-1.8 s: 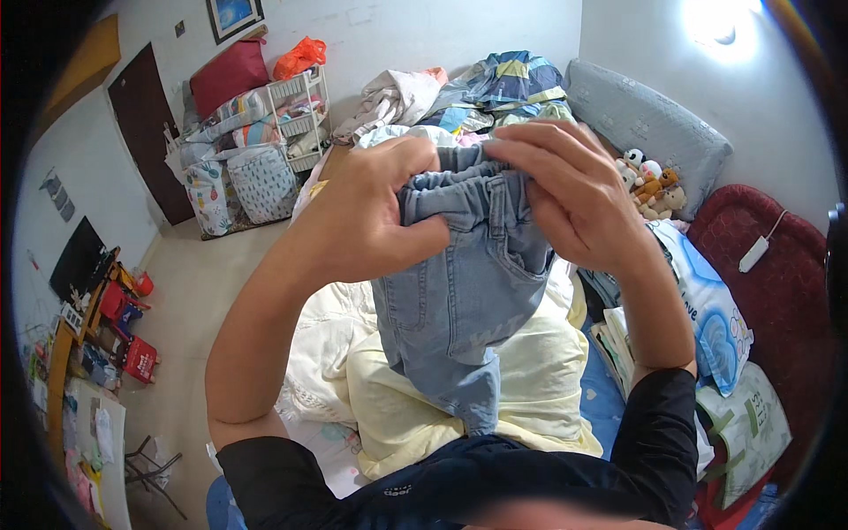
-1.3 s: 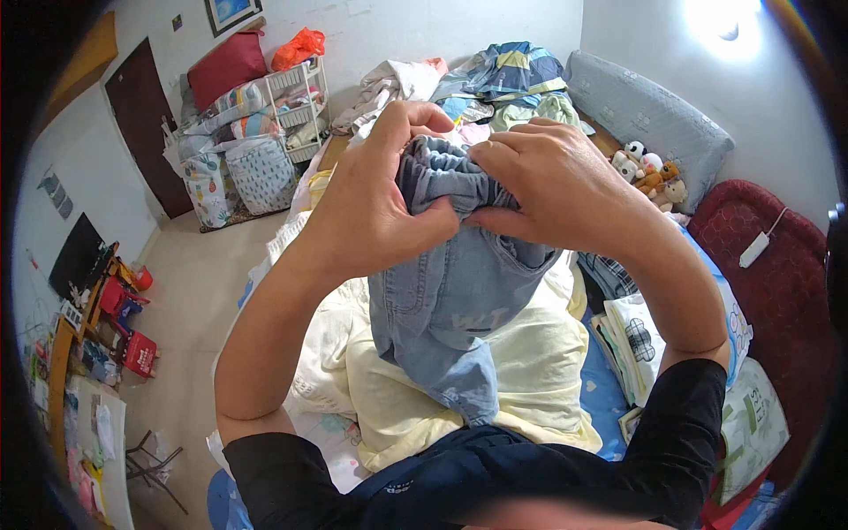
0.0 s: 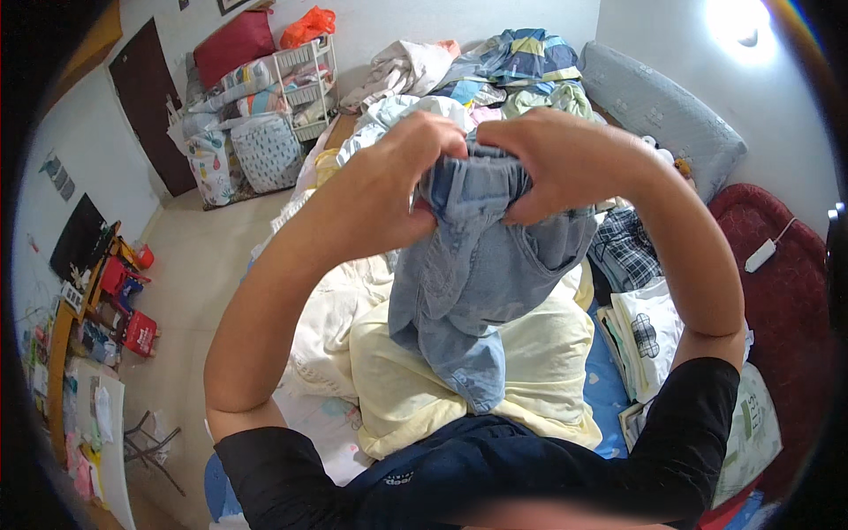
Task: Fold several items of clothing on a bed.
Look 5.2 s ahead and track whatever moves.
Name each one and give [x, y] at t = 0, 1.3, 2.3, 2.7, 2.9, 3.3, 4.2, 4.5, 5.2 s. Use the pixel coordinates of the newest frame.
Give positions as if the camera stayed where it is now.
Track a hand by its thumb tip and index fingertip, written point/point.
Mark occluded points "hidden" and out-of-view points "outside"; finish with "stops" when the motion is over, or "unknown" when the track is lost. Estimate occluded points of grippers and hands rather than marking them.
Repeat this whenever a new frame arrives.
light blue denim jeans: [474, 265] [539, 220] [550, 214] [532, 218] [466, 281] [456, 346] [453, 355] [458, 353] [467, 352]
left hand: [428, 206]/[456, 152] [405, 191]/[405, 182] [424, 283]/[439, 268] [371, 296]/[379, 274] [275, 284]/[283, 260] [338, 337]/[347, 334] [335, 393]/[338, 400] [353, 399]/[357, 401] [348, 380]/[351, 377]
right hand: [521, 210]/[497, 160] [653, 92]/[635, 49] unknown

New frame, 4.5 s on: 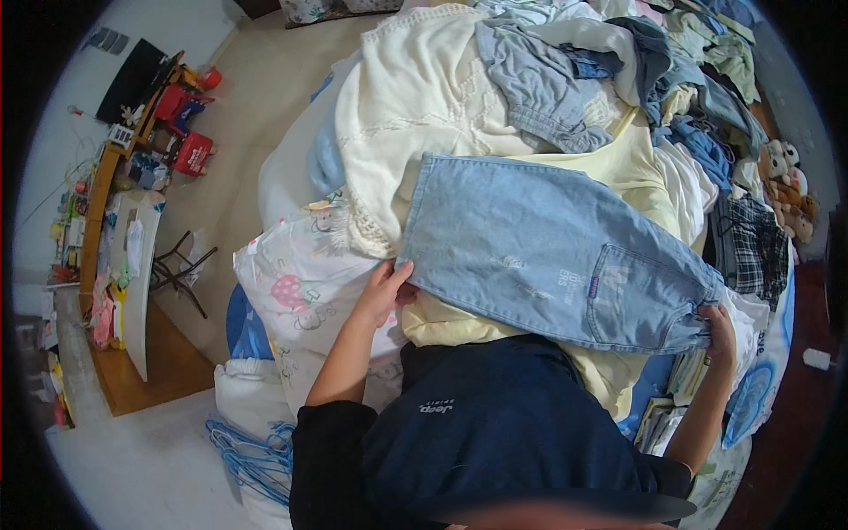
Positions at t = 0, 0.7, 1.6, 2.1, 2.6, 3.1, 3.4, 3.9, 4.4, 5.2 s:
light blue denim jeans: [550, 254] [562, 261] [571, 252] [555, 271] [555, 266] [553, 268] [558, 268] [541, 262] [517, 209] [531, 242]
left hand: [410, 263]/[412, 265] [412, 240]/[414, 235] [384, 256]/[389, 217] [388, 239]/[399, 235] [416, 181]/[426, 187] [398, 177]/[401, 178] [400, 186]/[415, 189] [387, 265]/[392, 240] [337, 238]/[343, 223] [363, 251]/[380, 214]
right hand: [703, 308]/[699, 300] [689, 297]/[685, 292] [701, 313]/[702, 296] [682, 314]/[679, 295] [692, 289]/[684, 285] [698, 287]/[689, 285] [702, 296]/[690, 291] [695, 305]/[694, 288] [705, 232]/[698, 223] [700, 262]/[693, 257]

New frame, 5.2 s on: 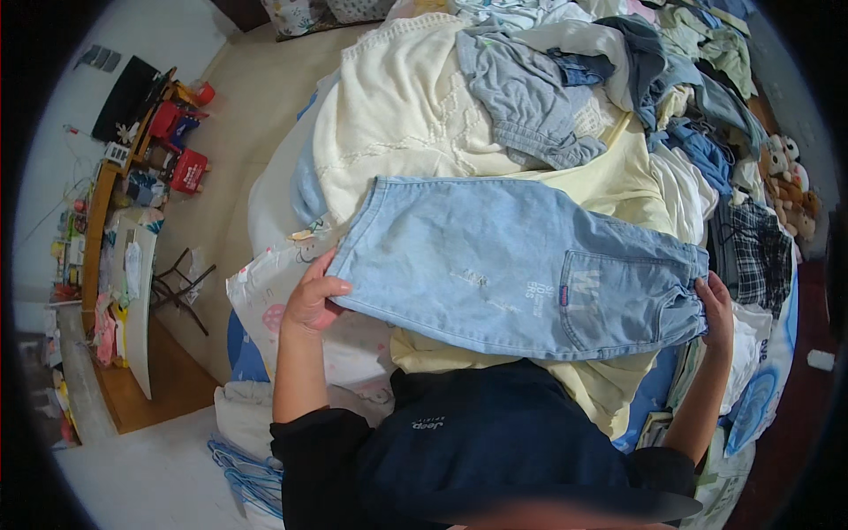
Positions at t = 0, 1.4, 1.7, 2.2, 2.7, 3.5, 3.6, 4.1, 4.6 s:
light blue denim jeans: [517, 269] [537, 257] [549, 274] [511, 275] [514, 281] [499, 284] [498, 285] [500, 274] [515, 282]
left hand: [343, 286]/[361, 244] [494, 298]/[477, 243] [503, 305]/[495, 244] [455, 333]/[435, 273] [490, 351]/[438, 276] [452, 347]/[424, 298] [445, 351]/[427, 303] [451, 316]/[443, 302] [469, 325]/[460, 297]
right hand: [699, 278]/[693, 272] [529, 276]/[549, 254] [601, 273]/[613, 239] [450, 328]/[468, 270] [504, 196]/[530, 201] [518, 174]/[525, 177] [534, 232]/[541, 211] [457, 320]/[452, 264] [542, 287]/[530, 176]

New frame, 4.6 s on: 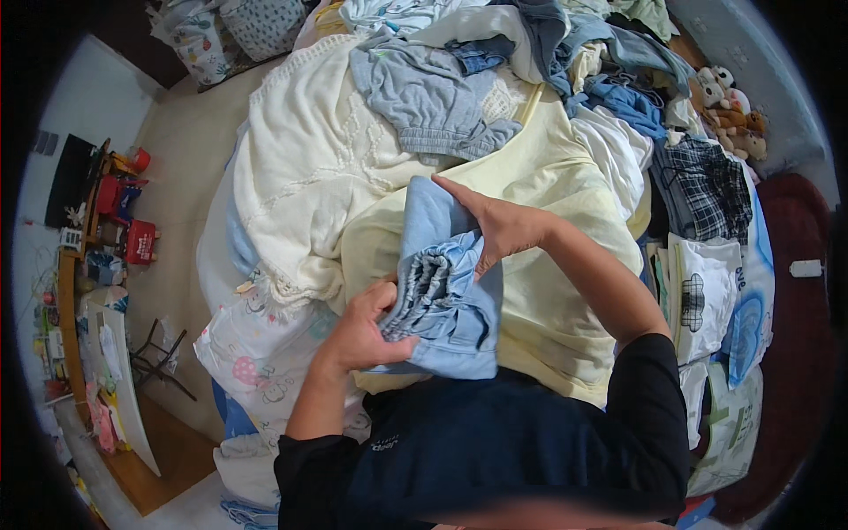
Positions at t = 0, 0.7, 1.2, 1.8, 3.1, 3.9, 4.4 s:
light blue denim jeans: [448, 285] [411, 305] [414, 296] [599, 285] [665, 422] [673, 409] [675, 404]
left hand: [413, 337]/[398, 313] [352, 277]/[332, 252] [413, 325]/[412, 277] [398, 297]/[386, 250] [421, 268]/[433, 244] [429, 241]/[439, 217] [445, 221]/[446, 205]
right hand: [478, 283]/[441, 177] [455, 293]/[463, 240] [445, 301]/[448, 274] [631, 336]/[651, 294] [664, 447]/[665, 448] [681, 392]/[702, 401] [695, 388]/[712, 397]

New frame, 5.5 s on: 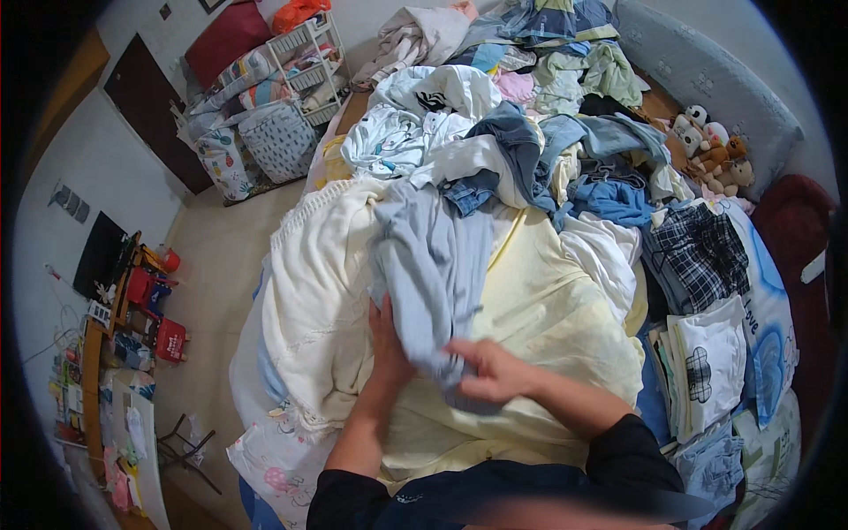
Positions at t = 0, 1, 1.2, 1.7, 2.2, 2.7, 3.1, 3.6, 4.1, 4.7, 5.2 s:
grey drawstring sweatpants: [431, 285] [360, 372] [340, 422] [370, 521] [476, 323] [509, 364] [478, 366] [498, 347] [541, 355] [545, 365] [512, 388]
left hand: [425, 331]/[393, 292] [345, 494]/[359, 492] [246, 518]/[244, 526] outside [402, 372]/[418, 374] [439, 451]/[462, 443] [378, 434]/[362, 405] [410, 402]/[374, 366] [453, 453]/[455, 445] [480, 449]/[482, 427] [388, 445]/[397, 432]
right hand: [466, 383]/[445, 355] [476, 352]/[474, 321] [430, 348]/[433, 294] [514, 448]/[503, 438] [647, 224]/[647, 208] [691, 211]/[698, 186] [464, 442]/[430, 389] [533, 293]/[517, 275] [610, 317]/[589, 298] [550, 364]/[543, 333] [596, 418]/[588, 410]

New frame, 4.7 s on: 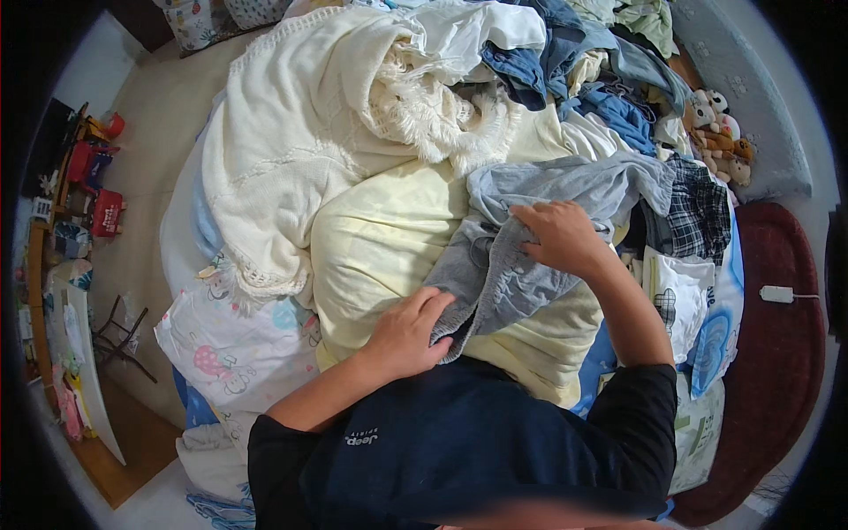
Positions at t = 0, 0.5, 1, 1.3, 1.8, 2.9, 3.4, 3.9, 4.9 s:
grey drawstring sweatpants: [530, 245] [500, 262] [488, 267] [486, 267] [488, 265] [453, 243] [460, 240] [360, 192] [429, 267]
left hand: [444, 332]/[449, 305] [337, 320]/[350, 302] [340, 323]/[353, 298] [352, 325]/[378, 293] [318, 320]/[347, 284] [329, 259]/[349, 242] [360, 260]/[373, 253] [285, 245]/[295, 228] [349, 347]/[357, 326]
right hand: [532, 246]/[530, 210] [576, 319]/[574, 308] [499, 365]/[499, 318] [507, 349]/[507, 313] [604, 324]/[599, 304] [493, 147]/[491, 154] [497, 145]/[501, 138] [370, 74]/[388, 55] [404, 331]/[410, 316]

